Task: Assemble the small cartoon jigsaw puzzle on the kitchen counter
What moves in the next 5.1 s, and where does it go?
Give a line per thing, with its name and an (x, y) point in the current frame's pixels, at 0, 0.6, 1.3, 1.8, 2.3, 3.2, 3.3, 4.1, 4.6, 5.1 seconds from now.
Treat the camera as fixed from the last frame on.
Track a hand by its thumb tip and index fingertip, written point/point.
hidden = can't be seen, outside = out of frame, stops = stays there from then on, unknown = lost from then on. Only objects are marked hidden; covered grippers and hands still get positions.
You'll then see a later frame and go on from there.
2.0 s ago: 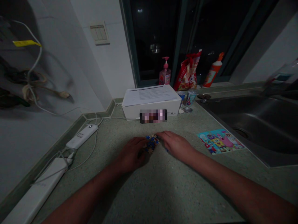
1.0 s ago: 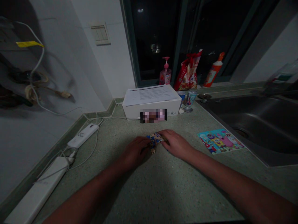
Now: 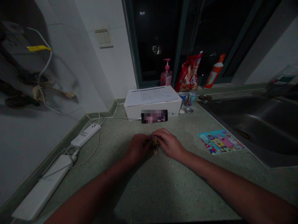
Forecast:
left hand: (150, 141)/(152, 141) (153, 138)/(154, 138) (157, 142)/(158, 139) (153, 145)/(156, 144) (151, 142)/(154, 141) (150, 146)/(152, 144) (150, 146)/(152, 146) (150, 141)/(151, 141) (150, 139)/(151, 139) (149, 137)/(150, 137)
right hand: (159, 138)/(151, 136) (159, 139)/(155, 136) (160, 141)/(156, 139) (160, 144)/(155, 144) (159, 142)/(155, 141) (158, 146)/(153, 143) (158, 146)/(154, 144) (156, 141)/(153, 140) stops

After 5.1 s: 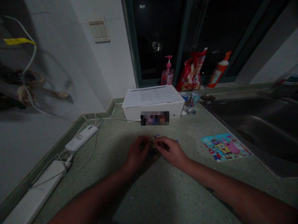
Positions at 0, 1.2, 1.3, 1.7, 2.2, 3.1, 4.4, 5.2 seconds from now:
left hand: (149, 142)/(150, 141) (151, 144)/(151, 145) (150, 143)/(151, 143) (150, 155)/(151, 140) (149, 151)/(152, 142) (148, 146)/(151, 142) (147, 150)/(151, 148) (146, 148)/(149, 143)
right hand: (156, 145)/(153, 144) (157, 144)/(155, 145) (158, 142)/(154, 142) (155, 158)/(152, 138) (159, 148)/(151, 142) (159, 145)/(156, 137) (164, 148)/(159, 142) (164, 145)/(158, 138)

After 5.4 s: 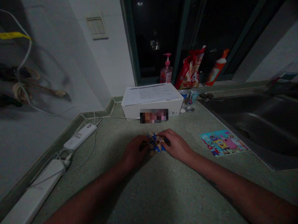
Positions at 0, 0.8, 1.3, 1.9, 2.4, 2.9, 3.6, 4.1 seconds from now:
left hand: (146, 146)/(149, 143) (150, 148)/(153, 138) (152, 152)/(154, 138) (146, 142)/(152, 140) (146, 150)/(149, 138) (149, 149)/(154, 144) (146, 155)/(149, 140) (143, 147)/(148, 144)
right hand: (163, 141)/(158, 136) (154, 152)/(151, 135) (158, 146)/(152, 137) (158, 146)/(150, 137) (161, 149)/(156, 138) (162, 143)/(155, 140) (153, 157)/(150, 136) (154, 147)/(149, 141)

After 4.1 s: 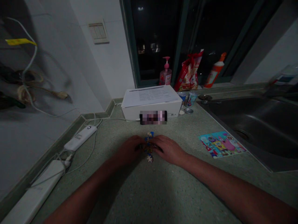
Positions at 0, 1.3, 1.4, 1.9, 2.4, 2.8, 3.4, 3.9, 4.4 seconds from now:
pile of small jigsaw pieces: (149, 146) (152, 142) (152, 141) (151, 141) (154, 142) (153, 139) stops
left hand: (143, 148)/(147, 145) (149, 150)/(151, 139) (149, 148)/(151, 140) (146, 146)/(149, 135) (141, 147)/(146, 144) (146, 142)/(150, 140) (145, 143)/(147, 141) (143, 141)/(146, 140) (143, 144)/(146, 143)
right hand: (153, 148)/(148, 143) (157, 149)/(153, 137) (157, 146)/(153, 139) (158, 141)/(153, 135) (165, 157)/(159, 141) (162, 143)/(156, 140) (162, 143)/(158, 136) (163, 137)/(158, 134) (162, 141)/(157, 138)

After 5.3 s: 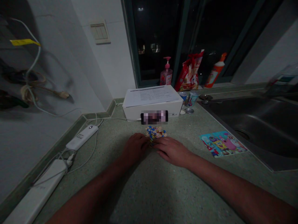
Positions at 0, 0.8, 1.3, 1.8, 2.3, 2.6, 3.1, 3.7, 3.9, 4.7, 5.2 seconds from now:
left hand: (147, 143)/(150, 140) (147, 144)/(149, 141) (146, 143)/(149, 142) (146, 144)/(149, 142) (148, 148)/(150, 148) (152, 155)/(154, 157) (153, 157)/(154, 153) (158, 159)/(160, 157) (153, 152)/(154, 151) (150, 148)/(154, 143) (150, 148)/(155, 144)
right hand: (158, 152)/(153, 149) (158, 153)/(152, 147) (159, 151)/(153, 147) (159, 150)/(154, 147) (159, 147)/(155, 144) (160, 146)/(156, 144) (161, 147)/(156, 145) (164, 140)/(160, 139) (164, 140)/(160, 138) (164, 145)/(157, 146) (161, 144)/(155, 142)

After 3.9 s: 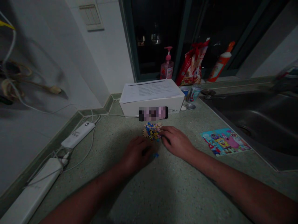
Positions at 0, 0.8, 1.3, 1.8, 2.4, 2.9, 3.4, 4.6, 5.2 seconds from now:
left hand: (151, 150)/(153, 149) (149, 146)/(153, 140) (149, 146)/(154, 141) (144, 143)/(149, 139) (142, 140)/(145, 134) (144, 137)/(146, 131) (144, 136)/(145, 134) (148, 150)/(150, 152) (133, 139)/(134, 140)
right hand: (163, 137)/(159, 135) (163, 143)/(156, 143) (160, 142)/(154, 139) (158, 146)/(154, 141) (158, 149)/(155, 146) (158, 151)/(157, 148) (159, 147)/(156, 146) (161, 141)/(156, 141) (161, 141)/(156, 141)

